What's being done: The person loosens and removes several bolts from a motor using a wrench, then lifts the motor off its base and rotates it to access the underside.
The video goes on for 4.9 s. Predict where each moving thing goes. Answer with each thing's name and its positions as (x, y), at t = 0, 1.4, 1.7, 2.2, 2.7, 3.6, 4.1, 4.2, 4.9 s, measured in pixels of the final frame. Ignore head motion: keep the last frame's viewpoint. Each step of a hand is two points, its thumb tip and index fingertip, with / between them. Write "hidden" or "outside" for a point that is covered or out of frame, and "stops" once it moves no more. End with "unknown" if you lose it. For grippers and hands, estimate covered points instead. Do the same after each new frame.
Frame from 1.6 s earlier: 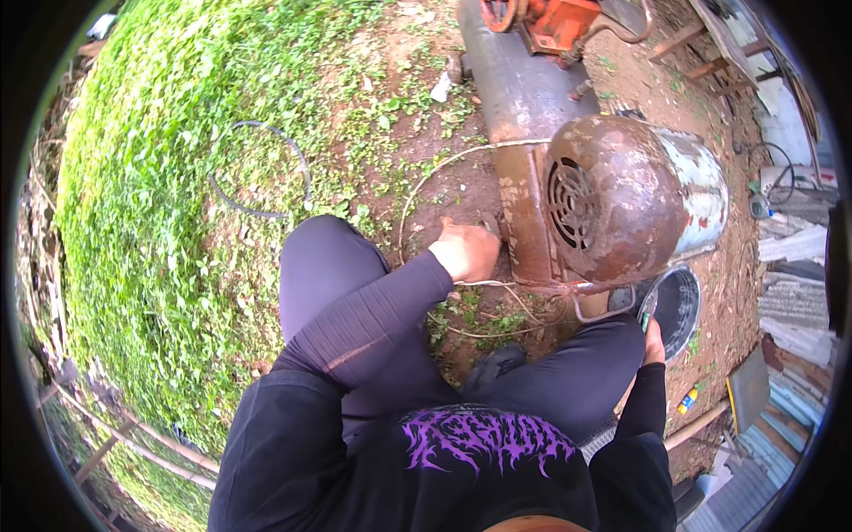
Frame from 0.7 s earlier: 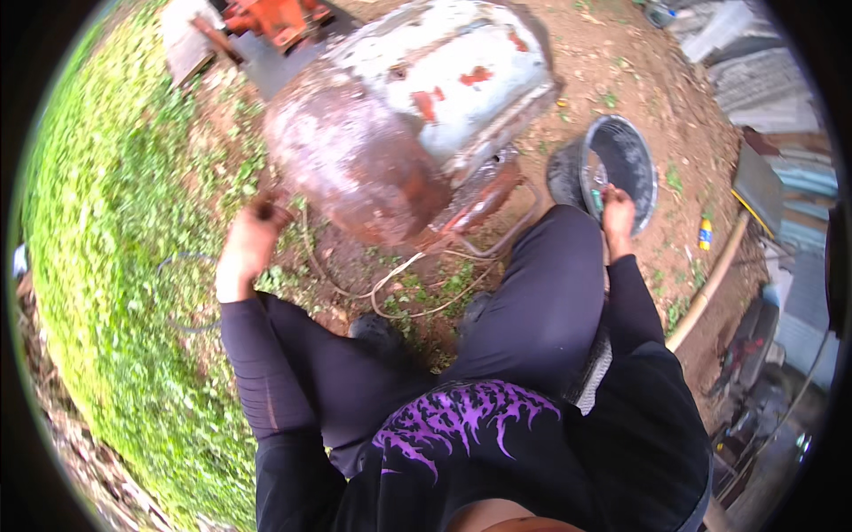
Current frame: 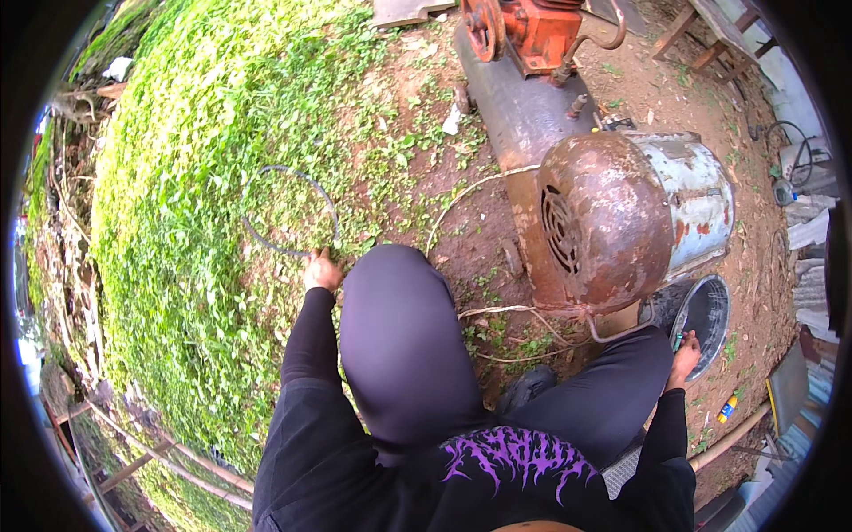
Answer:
black rubber drive belt: (289, 210) (469, 530) (599, 464) (540, 447) (405, 411) (309, 291) (380, 283) (396, 288) hidden
right hand: (692, 329)/(682, 336) (587, 499)/(604, 477) (656, 452)/(675, 424) (612, 467)/(638, 449) (743, 468)/(763, 439) (714, 177)/(713, 166) (760, 169)/(753, 157) (783, 171)/(772, 156) (630, 226)/(625, 223)

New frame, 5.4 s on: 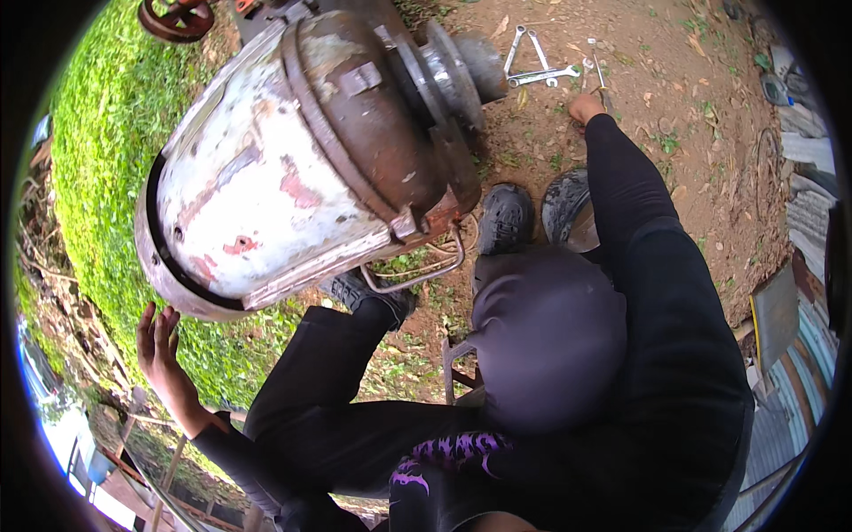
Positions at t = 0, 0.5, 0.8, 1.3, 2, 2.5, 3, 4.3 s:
black plastic bucket: (568, 210) (568, 210) (568, 210) (568, 210) hidden hidden (612, 227) (703, 206)
silver combination wrench: (584, 77) (571, 78) (619, 46) (612, 518) (329, 339) (390, 484) (733, 258) (735, 306)
left hand: (155, 319)/(152, 302) (159, 340)/(154, 319) (161, 339)/(158, 315) (167, 318)/(161, 289) (179, 299)/(177, 275) (196, 293)/(193, 265) (159, 341)/(158, 322) (179, 335)/(178, 317)
right hand: (575, 113)/(578, 114) (578, 91)/(575, 96) (640, 65)/(637, 77) (697, 349)/(662, 328) (389, 265)/(381, 266) (498, 293)/(492, 278) (679, 229)/(683, 234) (706, 258)/(706, 261)

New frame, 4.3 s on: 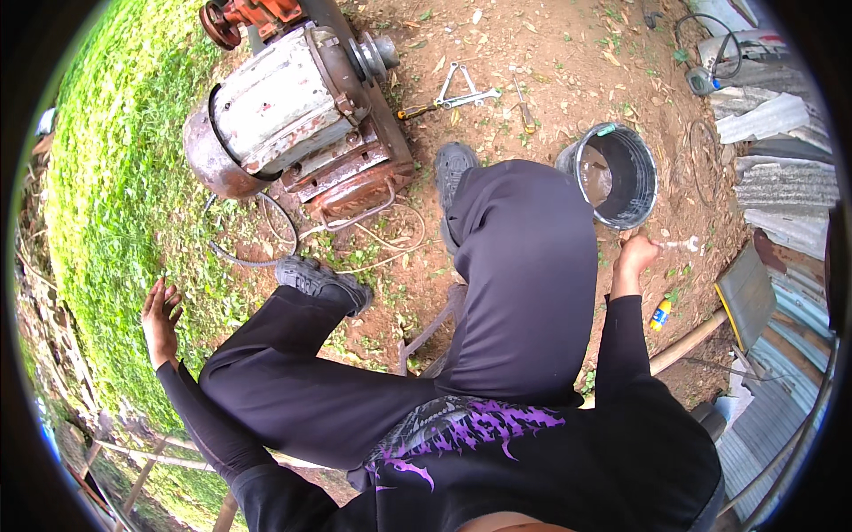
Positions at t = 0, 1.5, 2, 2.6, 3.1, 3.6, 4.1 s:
silver combination wrench: (672, 245) (503, 129) (504, 136) stops
large silver combination wrench: (469, 98) (469, 98) (470, 103) (563, 24) (368, 220) (372, 170) (383, 160)
left hand: (158, 289)/(160, 278) (157, 312)/(162, 308) (158, 312)/(161, 308) (132, 254)/(128, 242) (407, 239)/(415, 245) (214, 167)/(220, 167) (188, 155)/(189, 139)
right hand: (639, 225)/(640, 228) (502, 125)/(503, 125) (498, 110)/(504, 106) outside (381, 177)/(381, 172) (386, 161)/(379, 171) (394, 149)/(389, 161)

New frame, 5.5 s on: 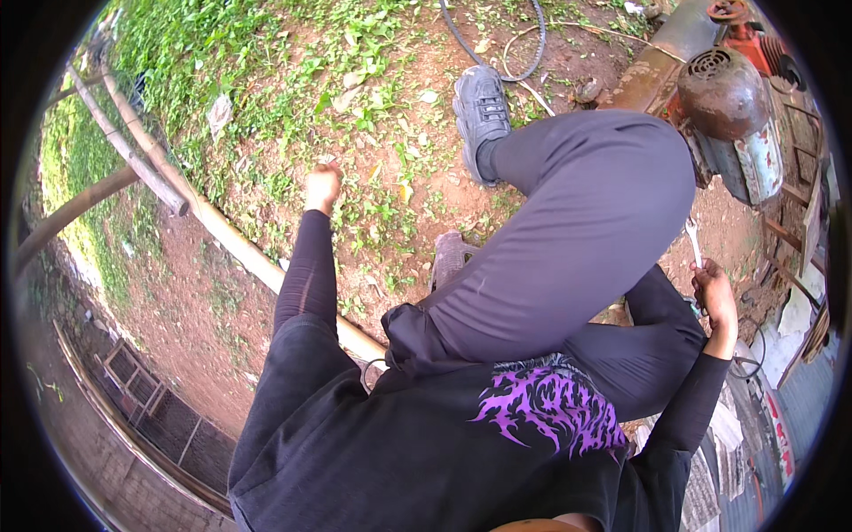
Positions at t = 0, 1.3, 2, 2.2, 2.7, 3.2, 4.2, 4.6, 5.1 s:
large silver combination wrench: (696, 250) (754, 256) (773, 329) (739, 369) (639, 308) (669, 267) (672, 252) stops
small silver combination wrench: (686, 193) (686, 193) (686, 193) (686, 193) (686, 193) (686, 193) (678, 191) (696, 211) (804, 328)
left hand: (342, 168)/(344, 165) (637, 187)/(640, 172) outside outside outside outside outside outside unknown
right hand: (699, 272)/(694, 274) (742, 266)/(739, 272) (761, 324)/(760, 316) (720, 363)/(720, 360) (619, 310)/(617, 308) (647, 266)/(646, 264) (661, 200)/(663, 201) (691, 221)/(690, 222) (818, 328)/(822, 313)

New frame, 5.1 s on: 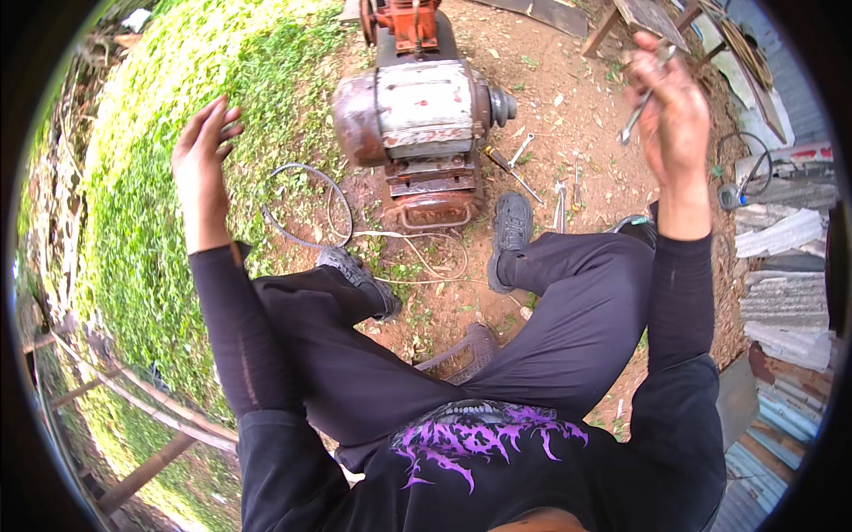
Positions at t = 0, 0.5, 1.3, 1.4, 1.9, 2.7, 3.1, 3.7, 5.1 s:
small silver combination wrench: (644, 98) (424, 224) (400, 186) (397, 186) (401, 185) (418, 193) (426, 191) (424, 178) (474, 178)
left hand: (218, 115)/(225, 101) (288, 159)/(284, 151) (307, 172)/(298, 157) (307, 173)/(299, 159) (306, 181)/(299, 167) (304, 175)/(294, 161) (316, 177)/(308, 158) (334, 158)/(329, 139) (255, 211)/(257, 196)
right hand: (652, 65)/(634, 51) (423, 217)/(413, 214) (396, 187)/(391, 188) (394, 184)/(388, 183) (400, 184)/(394, 183) (417, 193)/(411, 196) (429, 190)/(423, 199) (424, 181)/(430, 190) (495, 185)/(493, 186)

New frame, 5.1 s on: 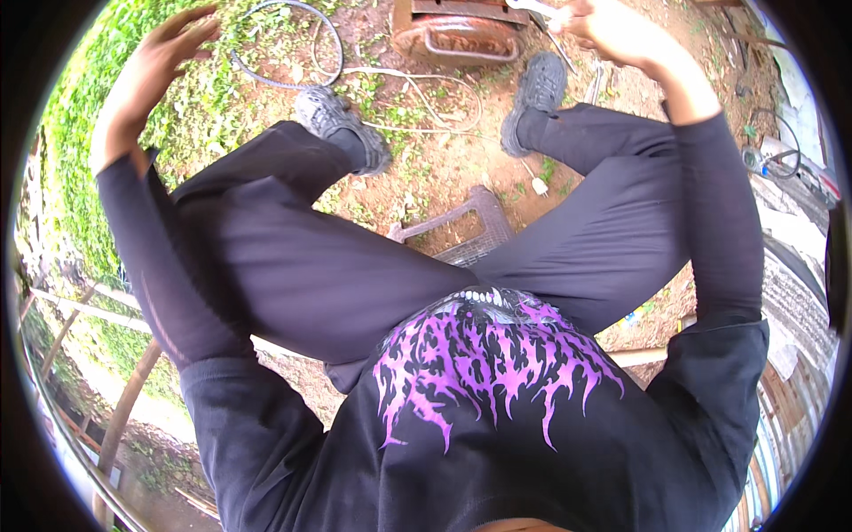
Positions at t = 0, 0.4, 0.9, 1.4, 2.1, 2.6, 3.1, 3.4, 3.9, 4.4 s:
small silver combination wrench: (539, 8) (573, 24) (553, 38) (538, 24) (513, 27) (493, 48) (582, 30) (640, 27) (765, 160) (661, 191)
left hand: (206, 25)/(214, 13) (179, 75)/(187, 56) (191, 89)/(194, 73) (151, 72)/(151, 68) (248, 117)/(254, 94) (352, 216)/(374, 168) (517, 52)/(497, 30) (540, 12)/(536, 9) (128, 67)/(136, 50) (128, 217)/(128, 219)
right hand: (568, 23)/(560, 25) (604, 40)/(597, 40) (586, 42)/(580, 45) (557, 35)/(566, 33) (516, 39)/(529, 37) (491, 54)/(495, 57) (554, 36)/(550, 25) (633, 25)/(642, 31) (761, 165)/(749, 155) (662, 183)/(649, 193)

